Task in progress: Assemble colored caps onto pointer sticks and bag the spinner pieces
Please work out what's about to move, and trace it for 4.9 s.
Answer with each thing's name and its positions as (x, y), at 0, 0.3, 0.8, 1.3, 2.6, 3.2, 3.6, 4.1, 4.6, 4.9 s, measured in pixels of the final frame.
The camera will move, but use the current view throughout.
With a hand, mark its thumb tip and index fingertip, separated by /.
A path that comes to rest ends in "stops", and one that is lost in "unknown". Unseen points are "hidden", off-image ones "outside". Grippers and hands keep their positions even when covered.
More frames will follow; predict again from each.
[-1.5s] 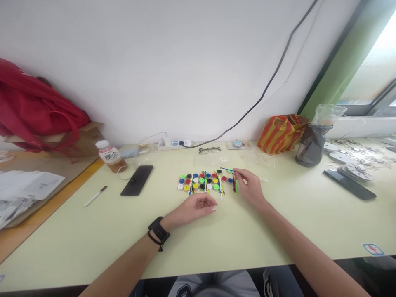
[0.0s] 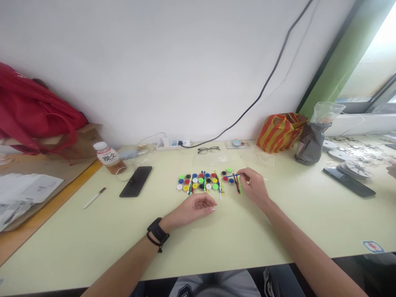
blue pointer stick: (235, 175) (241, 174) (241, 175) (237, 191) (215, 192) (211, 197) (204, 201) (209, 196) (206, 200) (206, 200)
blue round cap: (231, 181) (231, 181) (231, 181) (232, 200) (209, 200) (209, 199) (210, 200) (206, 197) (206, 195) (208, 198)
left hand: (216, 211)/(216, 209) (216, 211)/(216, 209) (216, 211)/(216, 208) (216, 209)/(214, 207) (214, 208)/(214, 198) (213, 204)/(215, 197) (213, 205)/(215, 199) (210, 200)/(208, 197) (210, 199)/(205, 194) (212, 203)/(207, 192)
right hand: (243, 177)/(237, 177) (247, 176)/(243, 178) (247, 176)/(242, 177) (242, 185)/(241, 189) (219, 196)/(216, 195) (217, 199)/(214, 202) (220, 205)/(212, 204) (217, 199)/(217, 196) (214, 211)/(213, 201) (216, 196)/(218, 191)

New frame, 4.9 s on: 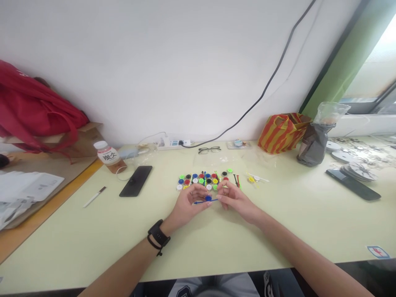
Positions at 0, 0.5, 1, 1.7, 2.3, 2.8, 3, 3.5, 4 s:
blue pointer stick: (207, 201) (208, 205) (212, 207) (212, 199) (214, 200) (213, 199) (214, 199) (214, 204) (217, 208)
blue round cap: (208, 199) (209, 202) (214, 203) (210, 196) (212, 199) (211, 197) (210, 197) (212, 200) (215, 207)
left hand: (212, 204)/(208, 193) (212, 207)/(211, 200) (215, 207)/(216, 202) (210, 200)/(208, 194) (212, 203)/(210, 196) (211, 201)/(209, 195) (211, 202)/(209, 195) (212, 205)/(210, 197) (214, 207)/(211, 204)
right hand: (217, 197)/(219, 192) (217, 199)/(218, 198) (218, 193)/(220, 195) (221, 199)/(221, 184) (214, 205)/(216, 202) (217, 207)/(229, 168) (217, 208)/(220, 183) (215, 207)/(219, 204) (215, 211)/(220, 212)

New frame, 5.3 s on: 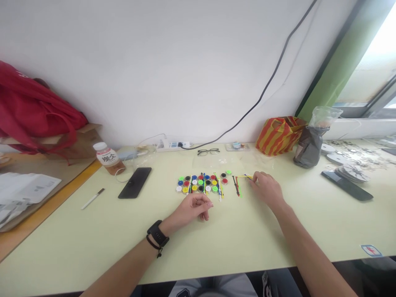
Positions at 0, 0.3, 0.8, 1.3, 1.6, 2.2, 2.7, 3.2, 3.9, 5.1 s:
red pointer stick: (237, 186) (237, 184) (237, 186) (240, 186) (240, 186) (237, 182) (237, 180) (236, 181) (235, 183) (218, 202)
red round cap: (225, 181) (225, 181) (225, 181) (225, 181) (225, 181) (225, 181) (225, 181) (225, 181) (225, 181) (212, 210)
left hand: (213, 205)/(210, 209) (214, 205)/(210, 210) (214, 204)/(211, 209) (214, 205)/(210, 210) (214, 205)/(211, 210) (214, 205)/(211, 210) (215, 206)/(211, 210) (215, 206)/(211, 210) (215, 207)/(212, 211) (217, 218)/(213, 213)
right hand: (253, 182)/(255, 184) (241, 186)/(240, 187) (242, 186)/(238, 187) (246, 187)/(243, 189) (246, 187)/(244, 189) (243, 187)/(239, 183) (242, 185)/(238, 184) (241, 185)/(237, 184) (238, 187)/(233, 186) (226, 202)/(222, 205)

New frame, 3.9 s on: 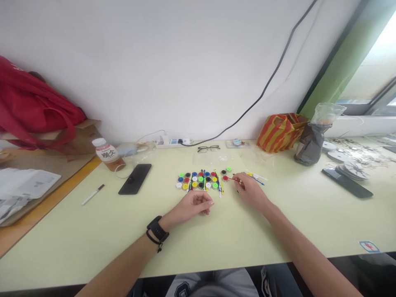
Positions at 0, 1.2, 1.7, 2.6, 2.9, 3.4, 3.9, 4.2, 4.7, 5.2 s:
red pointer stick: (236, 180) (220, 199) (206, 202) (205, 198) (207, 199) (208, 204) (211, 199) stops
red round cap: (225, 178) (212, 207) (210, 201) (209, 197) (209, 199) (211, 200) (209, 192) stops
left hand: (215, 204)/(212, 207) (217, 214)/(212, 209) (219, 208)/(216, 204) (216, 201)/(219, 198) (215, 203)/(216, 201) (213, 200)/(215, 199) (209, 195)/(209, 191) stops
right hand: (238, 184)/(233, 182) (226, 199)/(222, 201) (215, 200)/(210, 200) (215, 200)/(215, 201) (215, 199)/(215, 202) (217, 194)/(216, 193) (219, 194)/(216, 193) (215, 197)/(224, 204) (215, 198)/(213, 188) (216, 195)/(225, 205)

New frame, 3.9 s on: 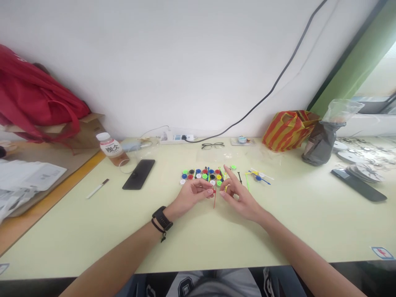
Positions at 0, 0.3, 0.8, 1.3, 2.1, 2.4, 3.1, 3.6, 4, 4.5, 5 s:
red pointer stick: (215, 196) (214, 192) (216, 192) (216, 194) (216, 193) (216, 193) (216, 193) (216, 193) (216, 196) (223, 195) (252, 171)
red round cap: (213, 190) (213, 191) (215, 191) (214, 190) (214, 190) (214, 190) (215, 192) (214, 190) (216, 192) (220, 191) (251, 174)
left hand: (214, 192)/(213, 188) (214, 193)/(212, 189) (214, 194)/(213, 189) (214, 193)/(212, 188) (214, 194)/(212, 189) (214, 194)/(212, 189) (215, 195)/(214, 191) (215, 193)/(211, 189) (216, 197)/(214, 192) (217, 198)/(218, 189) (217, 198)/(217, 195)
right hand: (223, 192)/(220, 191) (220, 195)/(229, 202) (220, 196)/(217, 186) (221, 192)/(230, 203) (218, 199)/(224, 202) (219, 198)/(220, 191) (219, 197)/(216, 188) (222, 191)/(236, 204) (218, 197)/(218, 195) (220, 195)/(226, 202) (251, 178)/(257, 186)

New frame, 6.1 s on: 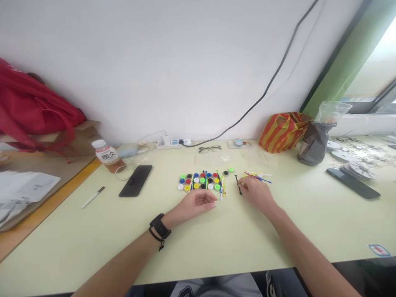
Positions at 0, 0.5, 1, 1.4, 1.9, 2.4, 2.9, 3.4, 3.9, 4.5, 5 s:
black pointer stick: (239, 185) (238, 184) (236, 176) (235, 178) (235, 178) (235, 178) (237, 192) (226, 203) (223, 195) (230, 188) (222, 191)
black round cap: (226, 173) (226, 173) (226, 173) (226, 173) (226, 173) (226, 173) (231, 196) (213, 207) (210, 203) (210, 202) (210, 200)
left hand: (216, 207)/(217, 203) (217, 207)/(217, 203) (217, 207)/(217, 203) (217, 208)/(217, 205) (218, 213)/(213, 214) (218, 214)/(215, 214) (219, 213)/(215, 211) (221, 215)/(218, 210) (219, 210)/(216, 205) (219, 211)/(215, 203) (219, 208)/(217, 199)
right hand: (245, 187)/(241, 188) (241, 186)/(241, 187) (242, 183)/(236, 183) (240, 185)/(232, 184) (237, 186)/(232, 184) (236, 186)/(234, 185) (235, 185)/(249, 194) (221, 206)/(232, 209) (227, 194)/(222, 196) (229, 189)/(226, 195) (225, 196)/(221, 200)

